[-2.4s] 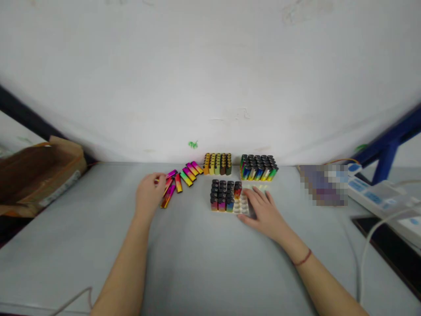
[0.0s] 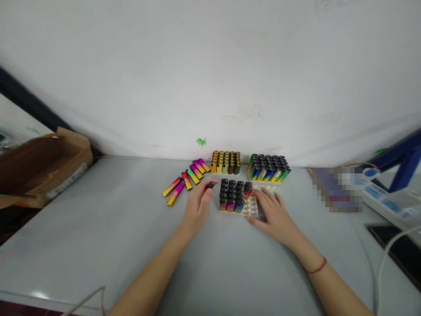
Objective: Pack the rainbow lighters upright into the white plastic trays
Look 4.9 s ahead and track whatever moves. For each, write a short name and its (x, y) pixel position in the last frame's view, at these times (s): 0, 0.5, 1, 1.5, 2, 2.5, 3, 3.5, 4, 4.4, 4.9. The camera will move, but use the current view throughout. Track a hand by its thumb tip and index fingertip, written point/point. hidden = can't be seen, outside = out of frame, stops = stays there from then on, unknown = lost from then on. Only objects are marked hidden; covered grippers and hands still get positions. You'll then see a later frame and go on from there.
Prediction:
magenta-yellow lighter: hidden (210, 199) (208, 196) (209, 197) (211, 197) (216, 195) (222, 192) (249, 185) (246, 193) stops

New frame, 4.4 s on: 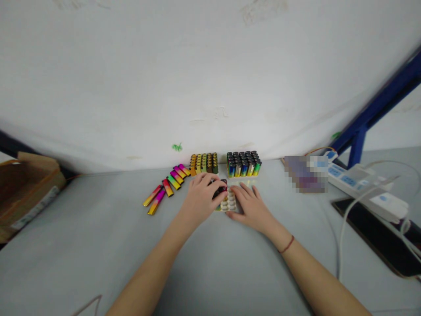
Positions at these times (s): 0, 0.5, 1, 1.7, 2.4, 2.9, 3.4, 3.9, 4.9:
magenta-yellow lighter: (157, 202) (157, 202) (157, 202) (158, 194) (164, 196) (169, 190) (173, 196) (169, 190) (183, 199)
left hand: (225, 192)/(225, 187) (225, 192)/(224, 187) (225, 193)/(224, 188) (165, 193)/(163, 195) (166, 197)/(167, 196) (179, 184)/(175, 195) (183, 190)/(184, 193) (183, 180)/(177, 187) (181, 182)/(189, 199)

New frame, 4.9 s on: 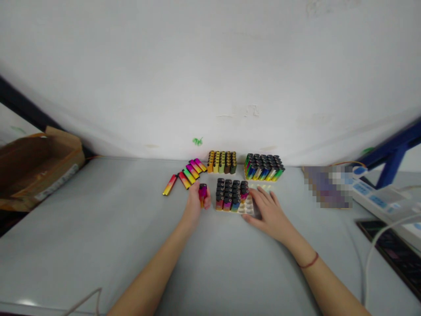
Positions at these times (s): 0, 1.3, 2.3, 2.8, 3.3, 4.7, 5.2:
magenta-yellow lighter: (203, 195) (201, 195) (227, 200) (239, 200) (241, 201) stops
red-yellow lighter: (170, 185) (170, 185) (170, 185) (170, 185) (170, 185) (183, 177) (203, 194)
left hand: (200, 177)/(206, 195) (198, 183)/(203, 197) (237, 203)/(239, 195) (246, 205)/(248, 201) (244, 201)/(246, 195) (177, 172)/(182, 172) (202, 179)/(207, 194)

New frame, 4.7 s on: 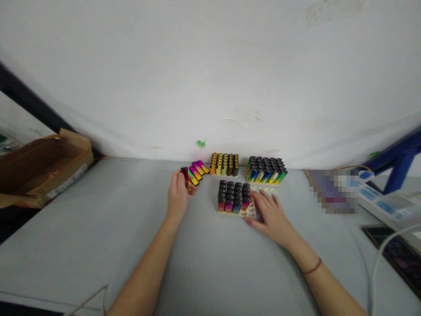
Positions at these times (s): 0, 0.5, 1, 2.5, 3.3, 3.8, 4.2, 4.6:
red-yellow lighter: (186, 178) (206, 195) (199, 193) (206, 189) (240, 211) (243, 209) stops
left hand: (181, 173)/(186, 173) (204, 180)/(210, 195) (198, 181)/(202, 196) (207, 181)/(211, 185) (248, 216)/(249, 212) (246, 210)/(246, 205) (242, 207)/(246, 200) (192, 181)/(181, 176)

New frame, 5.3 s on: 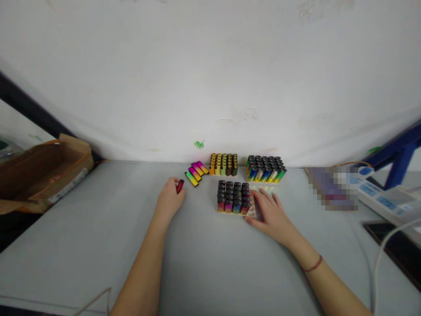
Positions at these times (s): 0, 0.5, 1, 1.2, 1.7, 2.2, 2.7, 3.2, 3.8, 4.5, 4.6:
red-yellow lighter: (180, 186) (193, 187) (201, 196) (201, 198) (198, 195) (199, 196) (201, 197) (202, 196) (235, 182) (253, 186) (253, 186)
left hand: (182, 189)/(180, 182) (200, 180)/(197, 177) (198, 182)/(205, 198) (201, 184)/(205, 200) (197, 186)/(202, 196) (197, 188)/(201, 195) (200, 187)/(204, 196) (195, 180)/(207, 190) (241, 182)/(241, 175) (255, 187)/(255, 186) (255, 187)/(255, 187)

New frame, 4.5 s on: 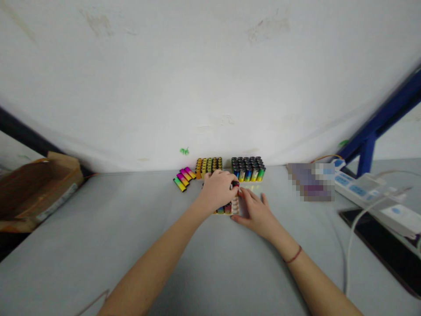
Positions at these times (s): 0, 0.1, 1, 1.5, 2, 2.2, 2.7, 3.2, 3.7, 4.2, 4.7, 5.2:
green-yellow lighter: (180, 184) (180, 184) (180, 180) (175, 188) (189, 195) (190, 198) (178, 196) (174, 194) (172, 194) (181, 183) (237, 192) (234, 190)
left hand: (238, 187)/(238, 186) (238, 187)/(238, 187) (186, 174)/(187, 175) (175, 192)/(175, 185) (188, 184)/(197, 194) (188, 186)/(197, 196) (176, 186)/(181, 199) (173, 186)/(179, 196) (170, 187)/(176, 195) (184, 182)/(185, 179) (240, 197)/(242, 192) (235, 191)/(236, 187)

